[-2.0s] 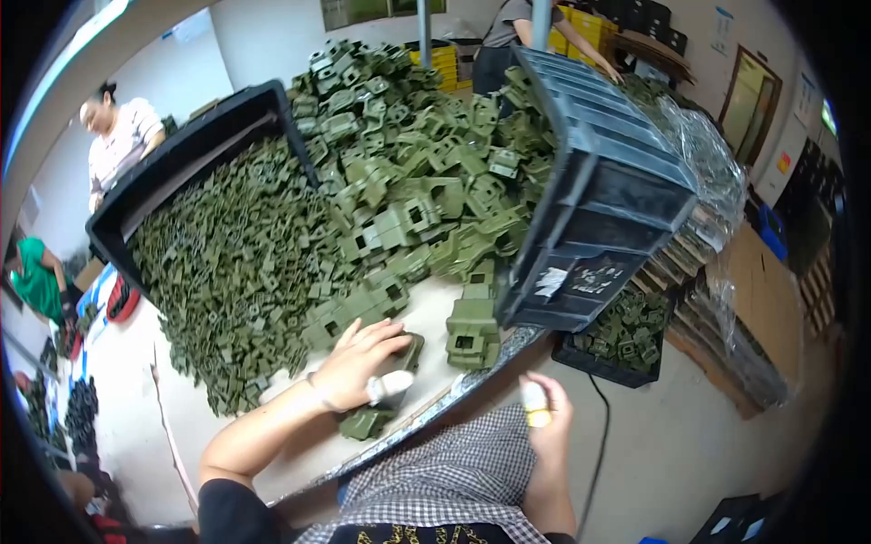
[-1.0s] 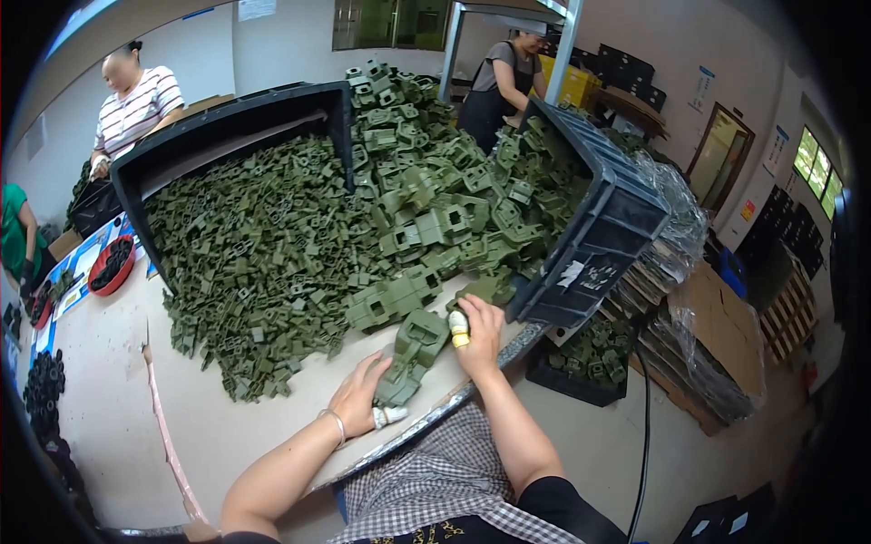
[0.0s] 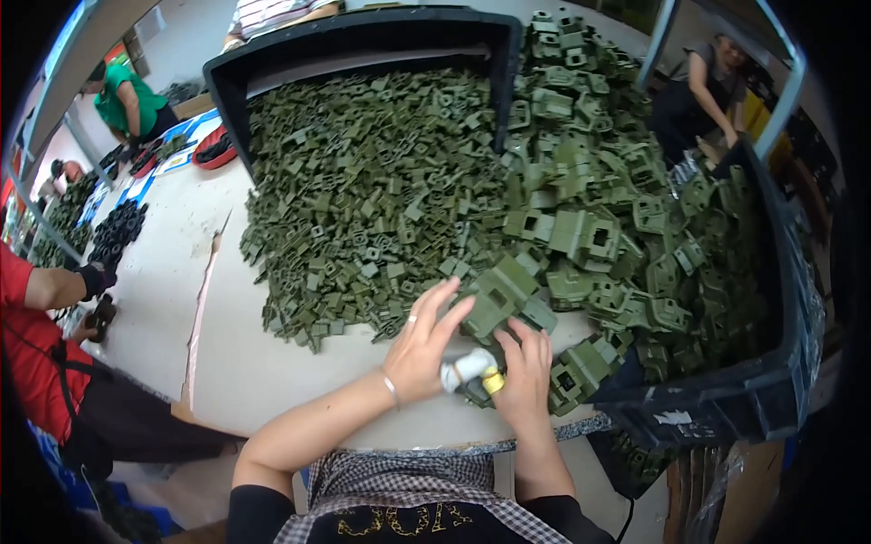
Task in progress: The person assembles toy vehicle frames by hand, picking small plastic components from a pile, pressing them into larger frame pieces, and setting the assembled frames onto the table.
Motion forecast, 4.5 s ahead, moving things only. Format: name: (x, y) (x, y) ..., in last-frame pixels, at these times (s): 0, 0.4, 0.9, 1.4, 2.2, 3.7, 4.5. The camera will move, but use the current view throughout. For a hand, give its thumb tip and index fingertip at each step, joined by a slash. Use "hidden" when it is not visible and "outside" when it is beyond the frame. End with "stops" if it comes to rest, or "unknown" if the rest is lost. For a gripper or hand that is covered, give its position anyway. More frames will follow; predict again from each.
green toy vehicle frame: (509, 348) (499, 298) (506, 299) stops
green toy vehicle frame: (490, 299) (412, 254) (435, 360) (386, 390) (327, 366) (392, 447) (363, 387)
small green plastic axle piece: hidden hidden hidden hidden (380, 328) (381, 400) (384, 401)
left hand: (476, 360)/(468, 300) (394, 308)/(387, 273) (365, 389)/(389, 376) (361, 380)/(362, 343) (287, 325)/(300, 318) (367, 441)/(378, 421) (327, 415)/(336, 387)
right hand: (485, 366)/(499, 339) (491, 385)/(496, 355) (424, 379)/(430, 335) (386, 404)/(413, 333) (401, 346)/(390, 314) (397, 433)/(388, 413) (401, 397)/(402, 360)

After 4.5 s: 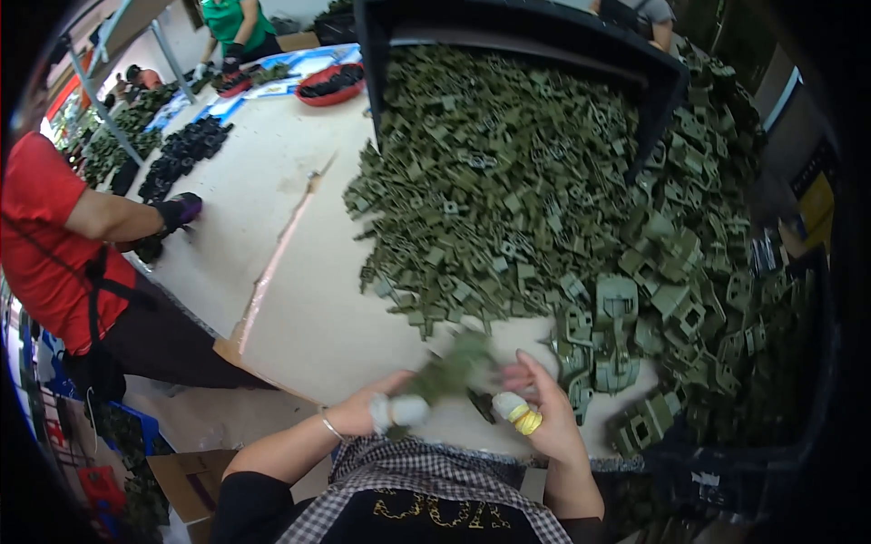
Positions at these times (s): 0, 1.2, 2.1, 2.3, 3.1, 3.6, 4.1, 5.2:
green toy vehicle frame: (444, 377) (512, 390) (533, 382) (489, 391) (428, 400) (399, 399) (433, 374) (458, 393)
green frame half shell: (573, 356) (573, 356) hidden hidden hidden (554, 370) (465, 381) (474, 394)
left hand: (416, 403)/(429, 374) (455, 429)/(457, 382) (471, 419)/(475, 367) (447, 414)/(461, 344) (406, 364)/(448, 361) (365, 367)/(409, 368) (374, 358)/(423, 336) (457, 391)/(459, 353)
right hand: (501, 405)/(513, 369) (491, 417)/(485, 398) (504, 400)/(507, 384) (486, 418)/(490, 398) (546, 397)/(569, 383) (535, 417)/(566, 397) (465, 427)/(506, 380) (456, 399)/(491, 332)

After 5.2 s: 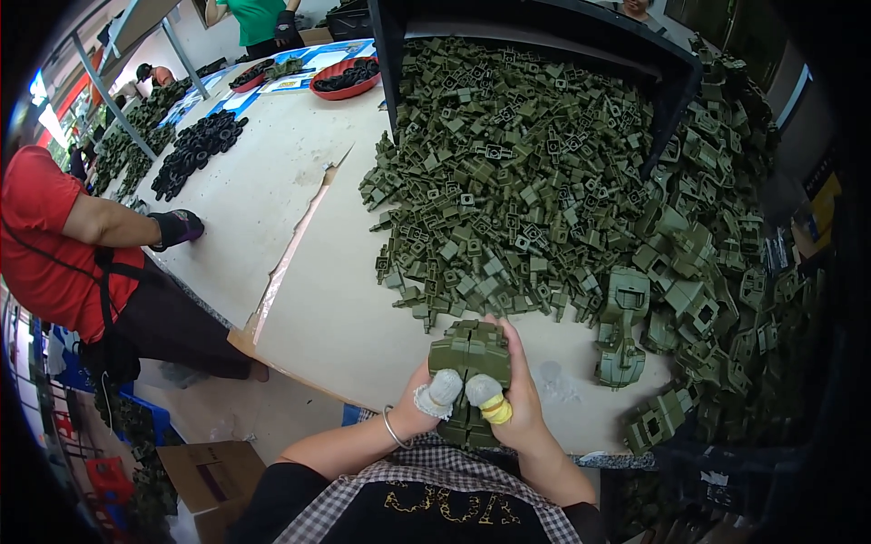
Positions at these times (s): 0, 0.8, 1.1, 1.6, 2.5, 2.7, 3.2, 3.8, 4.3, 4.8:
green toy vehicle frame: (623, 326) (623, 326) (623, 326) (623, 326) (623, 326) (623, 326) (623, 326) (623, 326) (619, 338) (558, 342)
green toy vehicle frame: (470, 381) (458, 377) (443, 360) (482, 366) (490, 351) (474, 345) (489, 339) (464, 347) (268, 199) (268, 199)
left hand: (469, 379)/(471, 341) (446, 364)/(459, 341) (398, 331)/(442, 316) (454, 355)/(458, 299) (421, 356)/(445, 315) (417, 363)/(432, 320) (433, 374)/(435, 330) (399, 361)/(397, 326) (357, 274)/(368, 267) (532, 341)/(522, 318)
right hand: (467, 386)/(504, 318) (455, 377)/(496, 318) (472, 375)/(508, 301) (498, 393)/(496, 343) (520, 374)/(517, 327) (490, 365)/(503, 324) (457, 363)/(451, 318) (500, 387)/(529, 331) (616, 376)/(639, 359) (573, 359)/(595, 335)

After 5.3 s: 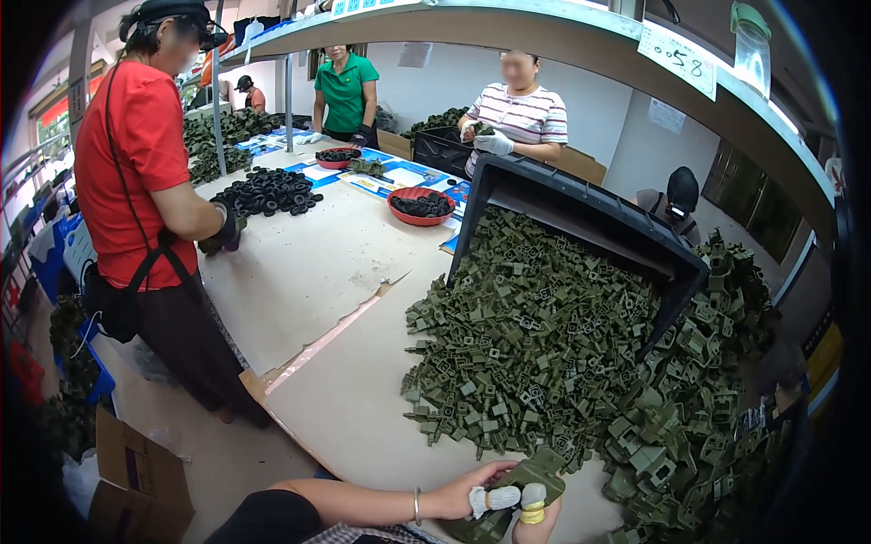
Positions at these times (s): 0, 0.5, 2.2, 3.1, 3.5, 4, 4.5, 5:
green toy vehicle frame: (514, 496) (483, 494) (433, 504) (465, 529) (445, 510) (432, 496) (429, 454) (412, 452)
green frame half shell: hidden (502, 495) (576, 480) stops
small green plastic axle piece: hidden hidden (497, 482) (497, 482) (497, 482) (488, 482) (461, 478) (452, 470)
left hand: (504, 500)/(517, 463) (469, 504)/(480, 466) (433, 524)/(460, 475) (448, 539)/(451, 531) (433, 514)/(452, 504) (387, 499)/(400, 468) (386, 490)/(394, 462) (391, 493)/(379, 452)
right hand: (522, 487)/(536, 466) (483, 495)/(515, 466) (448, 510)/(462, 490) (480, 528)/(479, 511) (475, 522)/(474, 511) (494, 502)/(504, 480) (463, 496)/(467, 484) (451, 496)/(456, 482)

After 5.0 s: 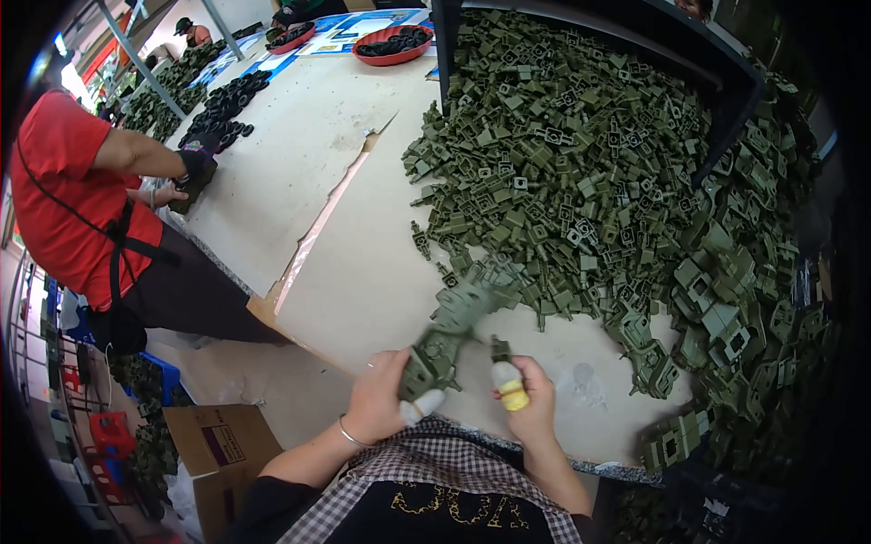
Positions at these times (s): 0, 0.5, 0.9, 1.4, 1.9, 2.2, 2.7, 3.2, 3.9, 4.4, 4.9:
green toy vehicle frame: (446, 340) (476, 322) (546, 400) (572, 390) (558, 339) (487, 332) (442, 330) (475, 336) (479, 325) (483, 315) (447, 338)
green frame half shell: (642, 354) (642, 354) (642, 354) (642, 354) (642, 354) (642, 354) (615, 356) (503, 350) (499, 334) (501, 322) hidden
small green plastic axle piece: (499, 351) (479, 385) (496, 438) (523, 435) hidden hidden hidden hidden hidden hidden hidden
left hand: (434, 395)/(410, 348) (435, 370)/(457, 344) (490, 427)/(500, 361) (516, 431)/(514, 359) (500, 384)/(500, 329) (456, 351)/(485, 325) (408, 300)/(463, 306) (455, 346)/(494, 311) (479, 341)/(490, 317) (485, 333)/(489, 313) (447, 339)/(465, 289)
right hand: (504, 384)/(506, 365) (480, 410)/(486, 392) (466, 411)/(471, 378) (465, 396)/(472, 368) (499, 381)/(505, 357) (515, 426)/(523, 389) (600, 395)/(640, 369) (480, 403)/(541, 351) (485, 387)/(530, 334) (486, 378)/(535, 326) (489, 403)/(498, 349)

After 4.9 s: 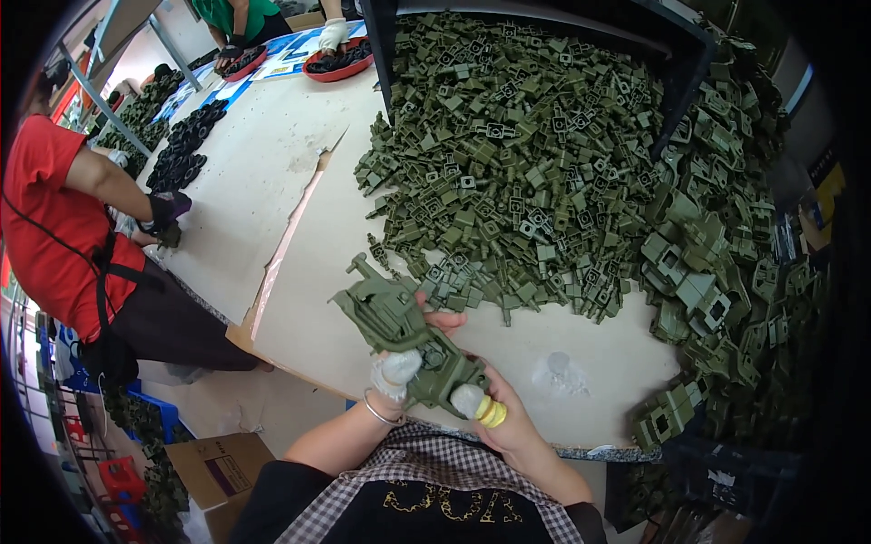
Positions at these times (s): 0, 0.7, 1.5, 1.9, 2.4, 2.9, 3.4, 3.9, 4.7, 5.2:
green toy vehicle frame: (411, 343) (443, 376) (439, 376) (436, 378) (442, 372) (471, 355) (479, 361) (463, 361) (285, 217) (285, 217)
green toy vehicle frame: (667, 413) (667, 413) (667, 413) (667, 413) (667, 413) (667, 413) (667, 413) (667, 413) (637, 391) (497, 394)
left hand: (408, 343)/(424, 293) (469, 373)/(477, 351) (470, 371)/(470, 356) (467, 372)/(471, 355) (470, 364)/(474, 352) (412, 369)/(423, 336) (433, 375)/(433, 339) (400, 356)/(404, 336) (450, 386)/(442, 318) (503, 383)/(506, 334)
right hand: (460, 400)/(465, 347) (483, 388)/(493, 340) (484, 385)/(493, 336) (482, 388)/(484, 345) (484, 377)/(487, 339) (522, 350)/(550, 302) (468, 365)/(463, 328) (483, 367)/(483, 324) (603, 409)/(657, 394) (516, 371)/(529, 329)

